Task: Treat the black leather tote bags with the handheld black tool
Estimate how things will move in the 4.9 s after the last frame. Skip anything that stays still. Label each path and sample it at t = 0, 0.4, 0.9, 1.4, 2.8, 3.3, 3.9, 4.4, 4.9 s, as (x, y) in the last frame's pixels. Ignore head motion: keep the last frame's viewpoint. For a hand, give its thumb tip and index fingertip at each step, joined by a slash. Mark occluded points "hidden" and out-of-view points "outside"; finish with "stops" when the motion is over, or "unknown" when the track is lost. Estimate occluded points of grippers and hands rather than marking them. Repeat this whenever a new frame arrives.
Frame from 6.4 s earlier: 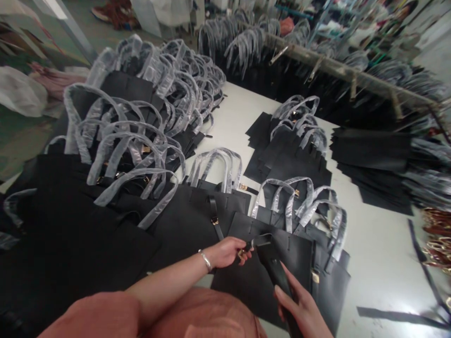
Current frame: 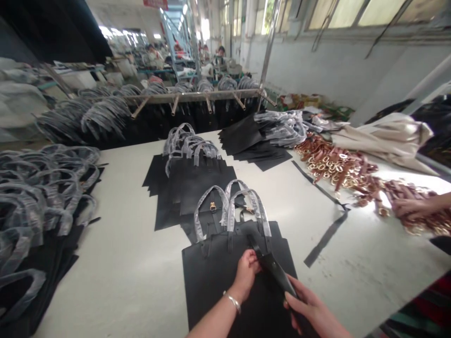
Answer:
black handheld nozzle tool: (280, 280) (273, 272) (272, 267) (273, 270) (273, 269) (268, 270) (263, 263) (287, 265) (303, 259)
black leather tote bag: (250, 286) (251, 283) (249, 286) (251, 286) (250, 296) (245, 293) (244, 292) (247, 293) (249, 291)
left hand: (265, 260)/(263, 257) (264, 265)/(263, 256) (248, 270)/(251, 255) (241, 262)/(240, 251) (238, 247)/(251, 262) (241, 281)/(247, 267) stops
right hand: (285, 292)/(279, 275) (277, 282)/(271, 267) (274, 274)/(270, 260) (275, 283)/(273, 267) (274, 275)/(269, 261) (263, 271)/(264, 262) (258, 260)/(260, 251) (281, 259)/(281, 256) (292, 249)/(293, 248)

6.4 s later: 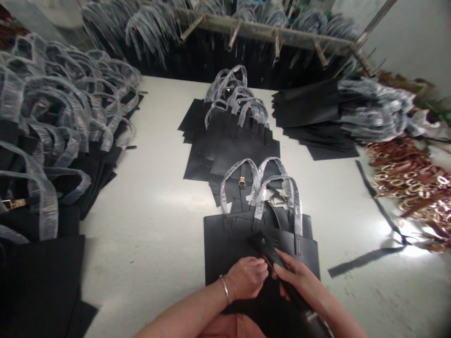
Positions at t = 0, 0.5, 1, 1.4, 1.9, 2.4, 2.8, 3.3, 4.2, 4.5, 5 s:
black handheld nozzle tool: (273, 261) (257, 244) (251, 239) (250, 238) (266, 239) (261, 251) (260, 247) (268, 240) outside outside outside
black leather tote bag: (261, 284) (264, 283) (265, 276) (266, 274) (260, 274) (262, 275) (264, 276) (263, 275) (263, 276) (261, 277) (260, 293)
left hand: (264, 282)/(265, 278) (261, 277)/(260, 277) (261, 275)/(259, 276) (260, 274)/(262, 275) (242, 240)/(246, 228) (235, 225)/(238, 223) (238, 229)/(238, 224) (240, 229)/(238, 226) (236, 226)/(231, 234) (237, 227)/(232, 234) (257, 225)/(247, 219)
right hand: (272, 264)/(267, 249) (249, 241)/(245, 230) (245, 238)/(242, 232) (244, 235)/(242, 230) (263, 242)/(263, 228) (259, 255)/(257, 238) (259, 249)/(254, 234) (266, 244)/(262, 229) outside outside outside

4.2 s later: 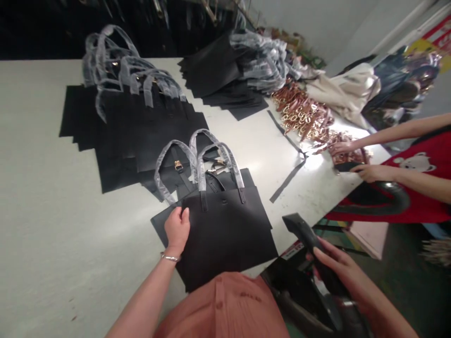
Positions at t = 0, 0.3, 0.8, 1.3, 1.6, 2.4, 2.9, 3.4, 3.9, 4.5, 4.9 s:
black handheld nozzle tool: (314, 248) (298, 288) (312, 257) (300, 244) (265, 234) (240, 226) (232, 224) (218, 233) (208, 242) (206, 231) (253, 221)
black leather tote bag: (225, 235) (225, 236) (211, 251) (218, 261) (226, 248) (222, 249) (222, 249) (222, 249) (222, 249) (218, 252) (217, 253)
left hand: (187, 209)/(184, 219) (187, 211)/(186, 218) (184, 199)/(180, 199) (235, 194)/(233, 202) (215, 234)/(220, 226) (216, 240)/(220, 230) (216, 241)/(221, 232) (220, 251)/(220, 245) (221, 259)/(219, 258) (206, 228)/(199, 219) (198, 220)/(188, 223)
right hand: (312, 247)/(310, 236) (303, 289)/(296, 277) (312, 259)/(310, 249) (299, 251)/(299, 238) (268, 242)/(265, 226) (240, 233)/(240, 218) (231, 231)/(233, 216) (217, 235)/(216, 222) (210, 246)/(203, 233) (206, 240)/(204, 217) (250, 230)/(253, 211)

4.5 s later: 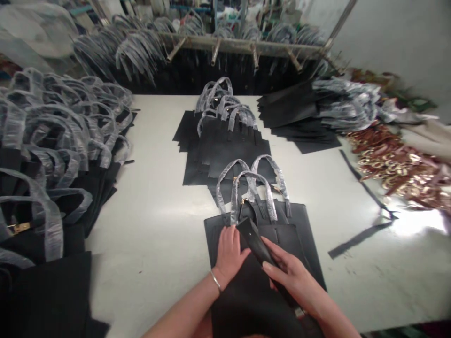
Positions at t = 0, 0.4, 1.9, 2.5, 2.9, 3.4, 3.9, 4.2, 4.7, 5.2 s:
black handheld nozzle tool: (261, 252) (312, 267) (304, 239) (303, 235) (303, 240) (264, 242) (238, 242) (232, 251) (226, 252) (227, 256)
black leather tote bag: (259, 280) (258, 280) (147, 261) stops
left hand: (251, 248)/(246, 235) (246, 236)/(237, 235) (253, 232)/(256, 222) (256, 236)/(260, 224) (253, 236)/(260, 224) (234, 245)/(240, 236) (219, 251)/(223, 246) (204, 232)/(209, 230) (211, 233)/(208, 235) (206, 255)/(209, 253)
right hand: (263, 261)/(259, 237) (311, 276)/(309, 255) (297, 230)/(294, 224) (298, 225)/(297, 230) (300, 231)/(297, 234) (269, 253)/(267, 237) (234, 241)/(238, 231) (232, 261)/(235, 245) (226, 259)/(228, 244) (225, 257)/(226, 244)

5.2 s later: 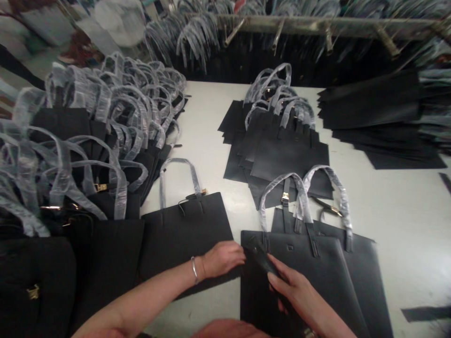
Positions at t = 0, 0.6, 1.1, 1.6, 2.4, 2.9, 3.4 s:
black handheld nozzle tool: (268, 269) (255, 250) (263, 236) (273, 260) (277, 265) (280, 276) (277, 271)
black leather tote bag: (300, 289) (300, 289) (300, 289) (297, 288) (304, 295) stops
left hand: (243, 259)/(245, 257) (247, 275)/(252, 273) (246, 275)/(252, 275) (244, 243)/(244, 236) (253, 252)/(251, 247) (255, 255)/(252, 246) (257, 259)/(258, 254)
right hand: (268, 271)/(265, 254) (254, 253)/(254, 242) (259, 238)/(262, 227) (274, 270)/(274, 252) (283, 275)/(274, 251) (292, 289)/(277, 261) (290, 281)/(274, 253)

